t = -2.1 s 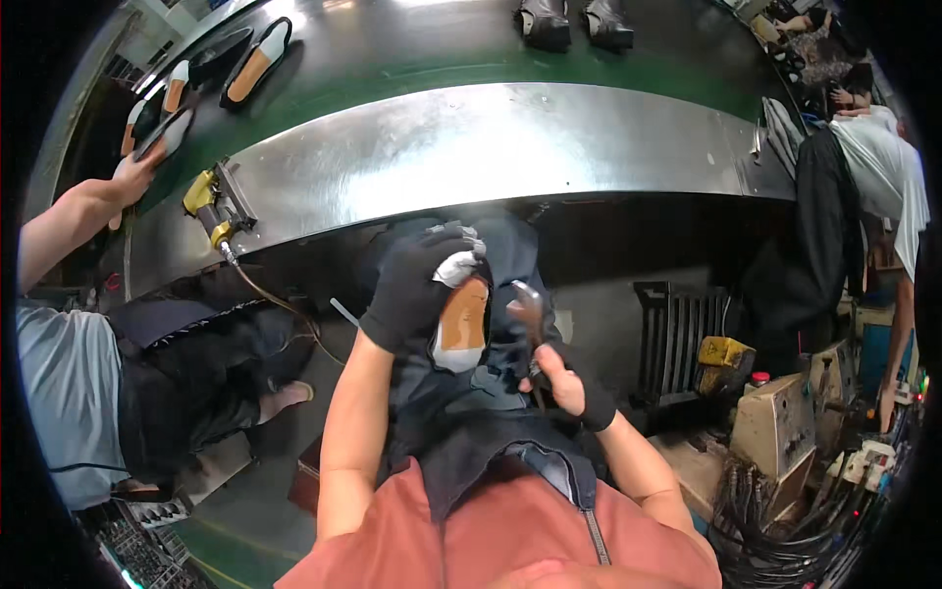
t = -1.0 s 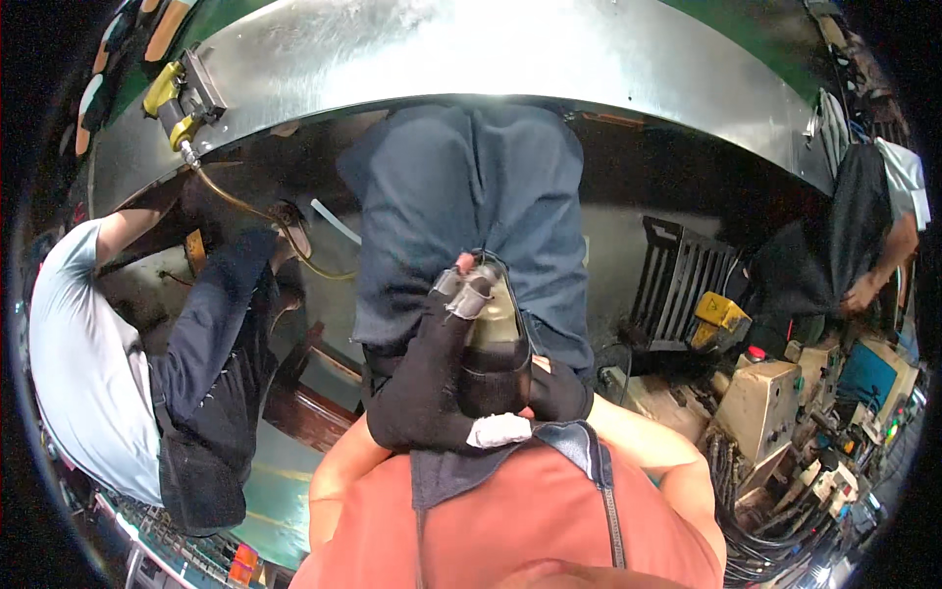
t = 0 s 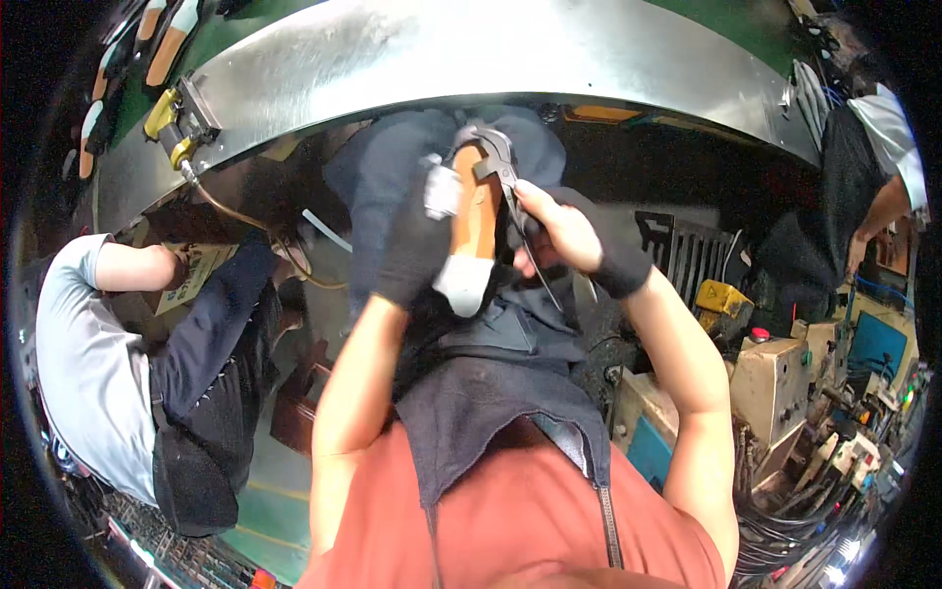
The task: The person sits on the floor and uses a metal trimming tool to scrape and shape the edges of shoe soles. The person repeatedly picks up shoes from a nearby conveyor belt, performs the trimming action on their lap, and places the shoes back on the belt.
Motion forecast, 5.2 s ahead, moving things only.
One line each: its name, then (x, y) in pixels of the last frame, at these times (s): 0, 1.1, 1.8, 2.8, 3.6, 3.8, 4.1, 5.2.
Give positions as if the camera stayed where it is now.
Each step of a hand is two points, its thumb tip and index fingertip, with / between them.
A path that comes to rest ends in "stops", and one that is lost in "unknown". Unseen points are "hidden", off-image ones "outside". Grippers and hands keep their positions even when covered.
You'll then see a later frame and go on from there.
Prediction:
black shoe with tan and white sole: (473, 221) (469, 208) (475, 210) (468, 213) (486, 211) (486, 211) (477, 199) (500, 207)
metal lasting pliers: (511, 199) (460, 254) (520, 280) (487, 314) (539, 268) (500, 268) (512, 255) (522, 232)
left hand: (441, 185)/(447, 173) (453, 234)/(441, 194) (483, 259)/(479, 241) (483, 297)/(458, 254) (479, 276)/(443, 228) (487, 284)/(445, 237) (449, 220)/(424, 196) (459, 183)/(486, 174)
right hand: (520, 195)/(506, 239) (471, 268)/(493, 247) (530, 292)/(542, 291) (505, 312)/(517, 300) (552, 292)/(552, 295) (518, 281)/(542, 282) (519, 261)/(539, 268) (536, 248)/(554, 254)

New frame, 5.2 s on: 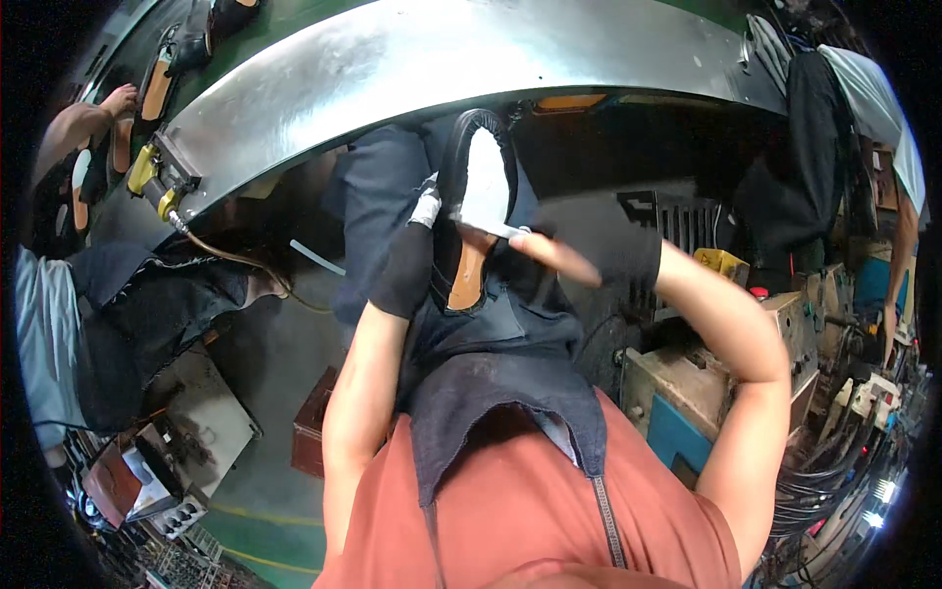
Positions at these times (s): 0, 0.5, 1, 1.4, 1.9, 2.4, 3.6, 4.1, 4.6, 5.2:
black shoe with tan and white sole: (477, 209) (476, 198) (475, 214) (440, 114) (218, 20) stops
black shoe with tan and white sole: hidden hidden hidden outside outside outside (422, 234) (450, 306) (453, 234) (462, 226)
metal lasting pliers: (500, 230) (452, 287) (519, 251) (523, 302) hidden hidden (439, 225) (463, 213) (486, 201) (494, 223)
left hand: (433, 193)/(459, 180) (477, 226)/(431, 183) (488, 265)/(426, 185) (427, 93)/(406, 63) outside (238, 31)/(242, 21) (371, 136)/(435, 163) (432, 335)/(430, 252) (434, 227)/(413, 195) (451, 210)/(431, 181)
right hand: (515, 243)/(535, 246) (499, 284)/(525, 257) (532, 273)/(533, 279) (527, 311)/(524, 336) (495, 230)/(496, 261) (485, 238)/(481, 266) (446, 265)/(442, 273) (489, 383)/(468, 359) (498, 199)/(491, 242) (506, 231)/(529, 247)

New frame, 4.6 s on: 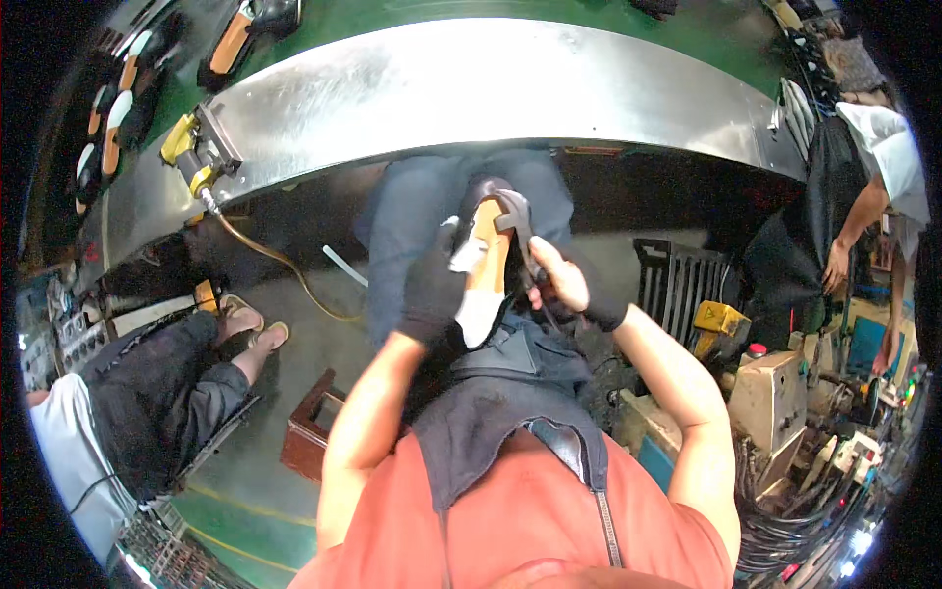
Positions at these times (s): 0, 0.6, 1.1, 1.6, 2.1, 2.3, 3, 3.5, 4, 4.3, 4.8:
black shoe with tan and white sole: (484, 265) (494, 259) (490, 258) (488, 243) (489, 248) (488, 251) (498, 246) (501, 242) (489, 234) (500, 236) (508, 228)
metal lasting pliers: (523, 240) (526, 261) (499, 278) (517, 310) (477, 376) (505, 321) (565, 298) (525, 288) (497, 337) (525, 285) (531, 250)
left hand: (468, 256)/(450, 222) (489, 243)/(470, 212) (480, 295)/(453, 245) (486, 290)/(482, 284) (490, 305)/(472, 277) (501, 319)/(477, 279) (479, 277)/(465, 244) (483, 264)/(478, 242) (465, 256)/(454, 217) (470, 254)/(465, 222) (491, 235)/(470, 203)
right hand: (535, 240)/(521, 278) (537, 270)/(554, 287) (523, 301)/(530, 293) (539, 330)/(546, 326) (517, 369)/(524, 353) (520, 345)/(533, 329) (575, 317)/(568, 327) (542, 299)/(553, 314) (516, 332)/(529, 318) (538, 300)/(545, 301) (547, 263)/(563, 259)

